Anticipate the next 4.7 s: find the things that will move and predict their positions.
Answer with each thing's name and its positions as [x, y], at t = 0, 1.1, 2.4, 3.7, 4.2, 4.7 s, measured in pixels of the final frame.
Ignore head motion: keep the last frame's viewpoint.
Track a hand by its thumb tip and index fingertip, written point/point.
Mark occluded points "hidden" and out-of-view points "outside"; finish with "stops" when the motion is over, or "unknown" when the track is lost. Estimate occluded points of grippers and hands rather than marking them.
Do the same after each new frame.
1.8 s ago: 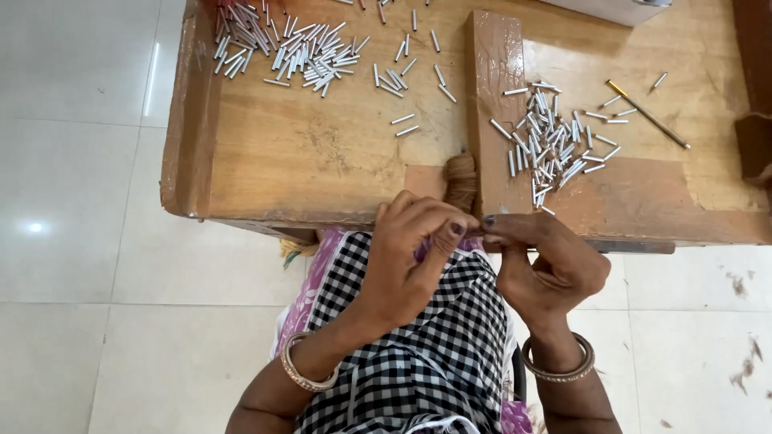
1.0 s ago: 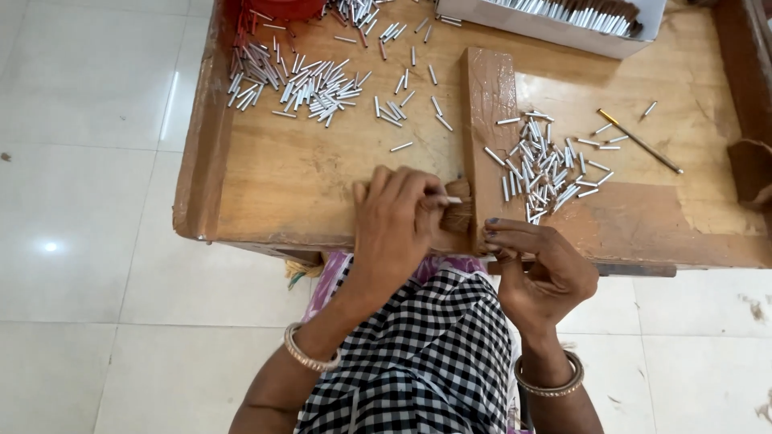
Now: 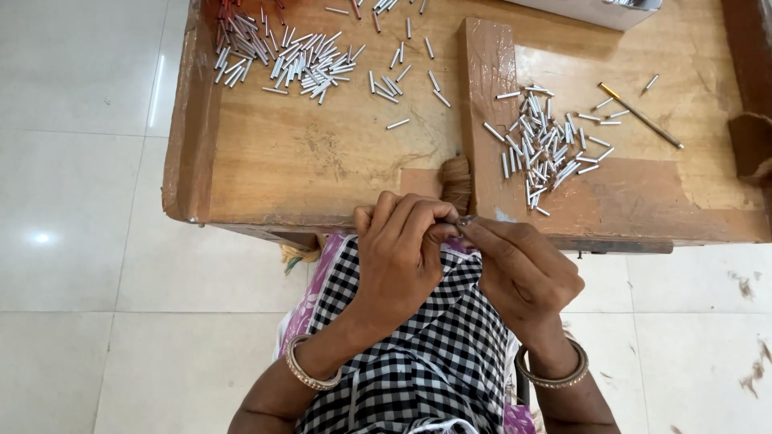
small silver tube: [397, 123] [397, 123] [397, 123] [397, 123] [397, 123] [481, 223]
tuft of brown bristles: hidden hidden hidden [475, 240] [474, 233] [486, 229]
left hand: [443, 222]/[447, 217] [434, 243]/[450, 233] [451, 215]/[456, 185] [468, 241]/[462, 232] [468, 237]/[463, 229] [461, 217]/[464, 211]
right hand: [490, 230]/[475, 221] [483, 235]/[475, 242] [467, 206]/[472, 200] [498, 228]/[490, 228] [501, 229]/[490, 225] [506, 228]/[503, 222]

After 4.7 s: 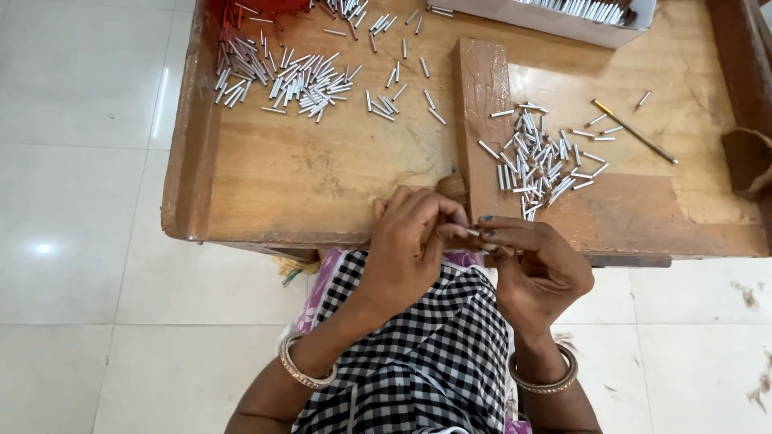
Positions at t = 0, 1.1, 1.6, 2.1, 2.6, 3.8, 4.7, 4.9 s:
small silver tube: [472, 233] [449, 235] [449, 244] [486, 226] hidden hidden hidden hidden
small silver tube: hidden hidden hidden hidden hidden hidden [361, 162] [438, 215]
tuft of brown bristles: hidden hidden hidden hidden hidden [473, 246] [467, 242] [462, 228]
left hand: [455, 227]/[457, 221] [435, 233]/[437, 228] [437, 238]/[438, 239] [445, 252]/[438, 225] [441, 231]/[440, 192] [461, 249]/[463, 242] [350, 166]/[349, 157] [416, 209]/[426, 202]
right hand: [498, 238]/[494, 232] [477, 240]/[465, 224] [476, 235]/[468, 237] [511, 229]/[513, 228] [458, 215]/[463, 207] [505, 232]/[490, 234] [491, 238]/[482, 230] [488, 241]/[486, 239]

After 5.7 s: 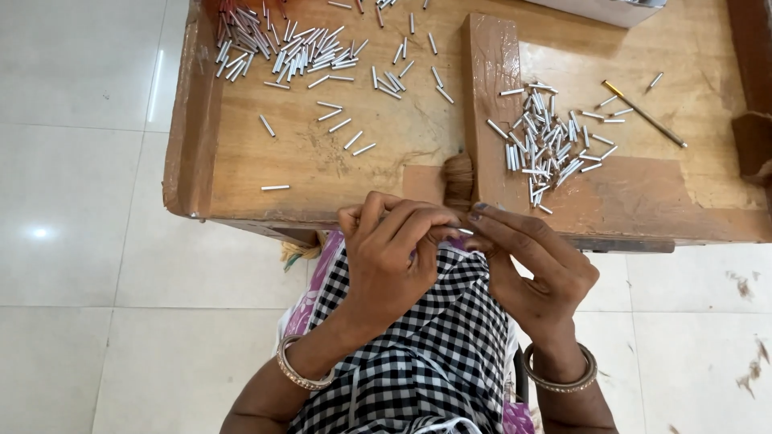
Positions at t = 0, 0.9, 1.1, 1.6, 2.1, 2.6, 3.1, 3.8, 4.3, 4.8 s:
small silver tube: [464, 231] [458, 241] [459, 246] [460, 254] hidden hidden hidden hidden hidden hidden
small silver tube: [275, 188] [275, 188] [275, 188] [275, 188] [275, 188] [275, 188] [275, 188] [355, 222] [419, 250] [426, 237]
tuft of brown bristles: hidden hidden hidden hidden hidden [472, 204] [475, 222] [454, 231] [441, 235] [440, 233]
left hand: [438, 225]/[449, 219] [435, 236]/[442, 229] [438, 238]/[446, 236] [439, 244]/[446, 246] [446, 231]/[433, 176] [455, 199]/[455, 184] [469, 227]/[467, 218] [321, 193]/[315, 183] [417, 239]/[419, 231] [415, 230]/[415, 224]
right hand: [490, 230]/[482, 217] [484, 235]/[471, 231] [489, 244]/[480, 238] [486, 246]/[478, 246] [463, 200]/[469, 193] [487, 210]/[489, 203] [495, 223]/[490, 222] [476, 217]/[465, 215] [456, 236]/[457, 235] [460, 235]/[451, 227]

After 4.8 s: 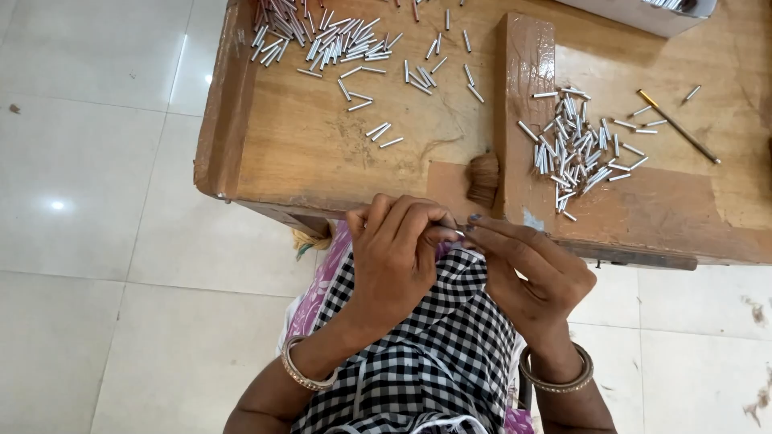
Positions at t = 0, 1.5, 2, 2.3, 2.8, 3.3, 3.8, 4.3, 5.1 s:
small silver tube: [381, 133] [381, 133] [381, 133] [381, 133] [381, 133] [381, 133] [483, 229] [483, 233] [472, 225]
left hand: [439, 226]/[441, 219] [463, 230]/[450, 170] [479, 204]/[479, 190] [478, 209]/[485, 183] [491, 233]/[492, 223] [482, 235]/[476, 224] [465, 222]/[467, 217] [460, 222]/[464, 220] [445, 223]/[452, 215]
right hand: [485, 234]/[479, 225] [489, 203]/[491, 197] [493, 206]/[499, 200] [513, 230]/[519, 224] [522, 227]/[519, 220] [513, 224]/[505, 222] [514, 238]/[503, 224] [518, 230]/[505, 228] [503, 233]/[496, 200]

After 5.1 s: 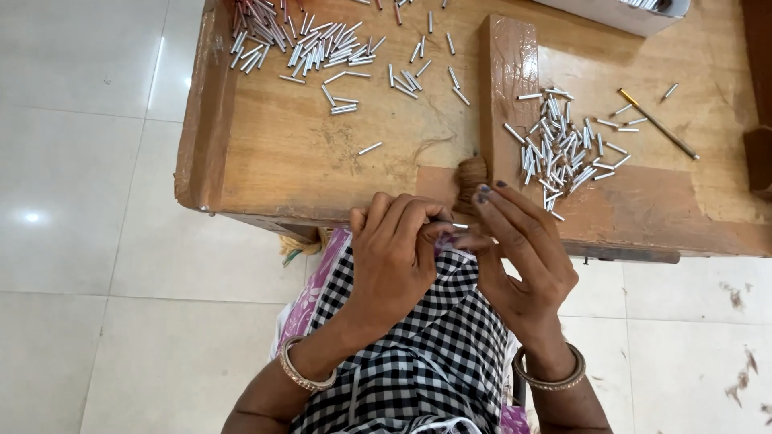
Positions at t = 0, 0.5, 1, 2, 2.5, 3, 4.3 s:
small silver tube: [460, 227] [456, 229] [467, 247] [473, 262] hidden hidden hidden
left hand: [432, 225]/[439, 218] [439, 228]/[441, 224] [447, 240]/[456, 240] [453, 249]/[460, 256] [458, 266]/[439, 201] [459, 264]/[435, 195] [479, 233]/[479, 227]
right hand: [490, 233]/[482, 202] [470, 231]/[481, 211] [493, 246]/[484, 240] [498, 265]/[488, 264] [474, 217]/[481, 208] [475, 210]/[479, 200] [504, 224]/[500, 222]

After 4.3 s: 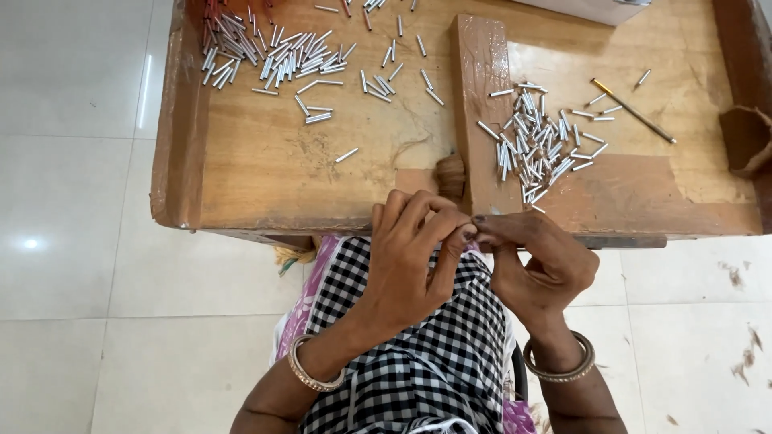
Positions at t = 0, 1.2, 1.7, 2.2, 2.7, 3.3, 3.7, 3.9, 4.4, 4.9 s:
small silver tube: [346, 156] [448, 238] [451, 233] [450, 237] [449, 241] hidden hidden hidden hidden hidden
left hand: [466, 231]/[466, 226] [445, 233]/[443, 233] [431, 227]/[437, 222] [424, 225]/[423, 220] [435, 235]/[436, 235] [437, 225]/[413, 167] [431, 194]/[419, 137] [418, 169]/[436, 129] [440, 200]/[445, 177] [452, 201]/[461, 188]
right hand: [492, 221]/[486, 219] [479, 237]/[477, 234] [485, 235]/[478, 221] [464, 235]/[448, 216] [479, 238]/[470, 235] [495, 203]/[515, 168] [456, 204]/[453, 189] [460, 211]/[459, 188] [456, 198]/[460, 191] [477, 216]/[483, 210]

